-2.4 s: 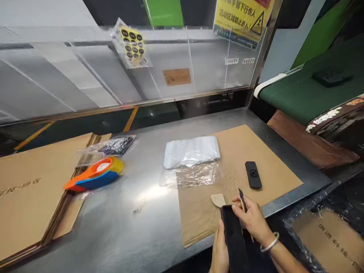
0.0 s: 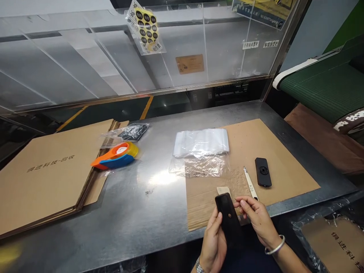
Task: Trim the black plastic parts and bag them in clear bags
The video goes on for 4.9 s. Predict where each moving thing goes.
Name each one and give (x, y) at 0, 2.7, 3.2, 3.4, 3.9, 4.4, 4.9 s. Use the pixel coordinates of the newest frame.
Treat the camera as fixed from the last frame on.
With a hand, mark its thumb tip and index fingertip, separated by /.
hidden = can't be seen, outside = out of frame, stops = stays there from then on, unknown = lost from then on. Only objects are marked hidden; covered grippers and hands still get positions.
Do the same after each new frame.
black plastic shell: (229, 220) (203, 227) stops
small clear plastic bag: hidden hidden hidden (211, 162) (217, 174) (219, 197) (219, 193)
left hand: (222, 212)/(224, 201) (202, 144)/(200, 142) (206, 143)/(204, 140) (207, 143)/(204, 143) (205, 167)/(208, 161) (214, 189)/(213, 193) (216, 197)/(214, 195)
right hand: (240, 201)/(234, 200) (211, 158)/(210, 159) (217, 173)/(216, 176) (220, 176)/(220, 179) (236, 182)/(235, 185) (232, 197)/(227, 194) (220, 199)/(226, 204)

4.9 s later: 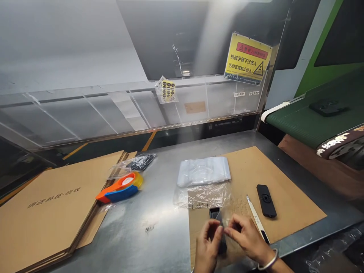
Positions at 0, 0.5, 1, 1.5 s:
black plastic shell: (218, 227) (218, 227) (215, 229) (209, 257)
small clear plastic bag: (224, 222) (213, 233) (185, 237) (191, 230)
left hand: (221, 227)/(219, 226) (204, 234)/(207, 225) (187, 236)/(187, 227) (190, 222)/(190, 219)
right hand: (225, 229)/(231, 235) (214, 232)/(217, 231) (226, 242)/(226, 247) (220, 260)/(224, 268)

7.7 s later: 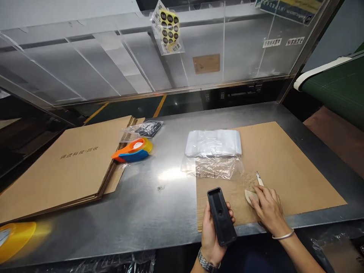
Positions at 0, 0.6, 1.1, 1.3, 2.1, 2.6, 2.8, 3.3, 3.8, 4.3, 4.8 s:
black plastic shell: (221, 216) (222, 219) (233, 223) (230, 237) (241, 249) (242, 252) (243, 253) (234, 244) (224, 236) (221, 238) (227, 239)
white-handled trimming knife: (261, 183) (261, 183) (261, 183) (261, 183) (261, 183) (261, 183) (261, 183) (261, 183) (261, 183) (261, 183) (266, 189)
beige wedge-shaped pad: (250, 197) (248, 201) (248, 213) (248, 222) (257, 229) (252, 227) (254, 239) (249, 220) (246, 212) (242, 197) (242, 197)
left hand: (212, 201)/(225, 202) (212, 203)/(227, 204) (223, 206)/(235, 206) (221, 210)/(237, 208) (228, 217)/(246, 215) unknown
right hand: (251, 197)/(252, 187) (247, 205)/(244, 194) (251, 220)/(245, 205) (252, 229)/(244, 211) (267, 240)/(256, 219) (261, 242)/(244, 225) (263, 248)/(245, 231) (257, 232)/(244, 214) (251, 220)/(241, 206) (249, 195)/(249, 184) (266, 192)/(262, 193)

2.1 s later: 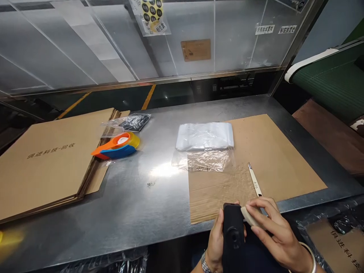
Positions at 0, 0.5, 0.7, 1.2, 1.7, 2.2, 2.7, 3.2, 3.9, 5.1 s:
black plastic shell: (234, 237) (235, 239) (235, 240) (227, 233) (217, 226) (214, 229) (220, 228) (232, 236) (232, 238) (206, 209)
white-handled trimming knife: (255, 181) (255, 181) (255, 181) (255, 181) (255, 181) (255, 181) (257, 179) (256, 212) (258, 216) (234, 229)
beige wedge-shaped pad: (249, 217) (244, 216) (246, 226) (241, 209) (238, 202) (235, 188) stops
right hand: (258, 226)/(248, 207) (252, 229)/(236, 214) (254, 234)/(237, 220) (248, 220)/(237, 204) (243, 208)/(233, 196) (241, 186)/(241, 175) (258, 182)/(254, 182) (241, 217)/(234, 209) (242, 222)/(239, 223) (235, 232)/(235, 249)

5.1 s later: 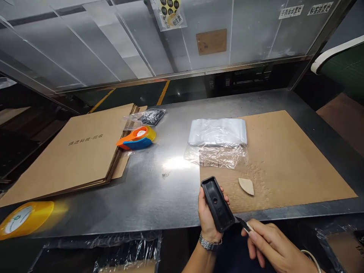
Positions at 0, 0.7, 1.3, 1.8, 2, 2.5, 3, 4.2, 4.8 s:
black plastic shell: (218, 204) (214, 206) (212, 206) (211, 205) (211, 204) (201, 208) (199, 213) (212, 207) (212, 208)
white-handled trimming knife: (248, 228) (240, 244) (238, 247) (240, 241) (241, 241) (241, 235) (239, 238) (260, 226) (259, 229)
left hand: (205, 187)/(221, 190) (199, 191)/(216, 188) (196, 195)/(209, 183) (194, 199)/(204, 181) (194, 199)/(204, 181) (181, 213)/(189, 186) (176, 230)/(184, 194) (196, 192)/(206, 179) (193, 196)/(204, 181)
right hand: (248, 231)/(247, 247) (240, 239)/(244, 259) (239, 241)/(244, 264) (240, 241)/(244, 262) (240, 240)/(243, 263) (249, 242)/(238, 231) (252, 243)/(236, 230) (256, 228)/(248, 229) (257, 234)/(245, 218)

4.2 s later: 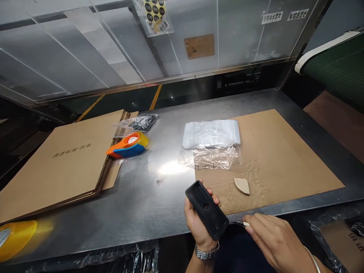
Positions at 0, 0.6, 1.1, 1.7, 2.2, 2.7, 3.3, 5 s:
black plastic shell: (207, 209) (207, 211) (208, 210) (210, 210) (211, 210) (226, 211) (242, 218) (238, 228)
white-handled trimming knife: (247, 224) (246, 229) (247, 228) (247, 226) (246, 226) (253, 224) (246, 229) (253, 217)
left hand: (190, 196)/(201, 181) (188, 200)/(199, 184) (190, 201)/(200, 185) (194, 196)/(209, 187) (195, 200)/(204, 184) (215, 190)/(231, 197) (231, 198)/(245, 208) (228, 201)/(248, 215)
right hand: (251, 227)/(244, 229) (253, 232)/(241, 218) (254, 230)/(243, 217) (252, 229)/(247, 227) (247, 225)/(253, 239) (242, 233)/(254, 239) (238, 237)/(249, 239) (246, 234)/(242, 212)

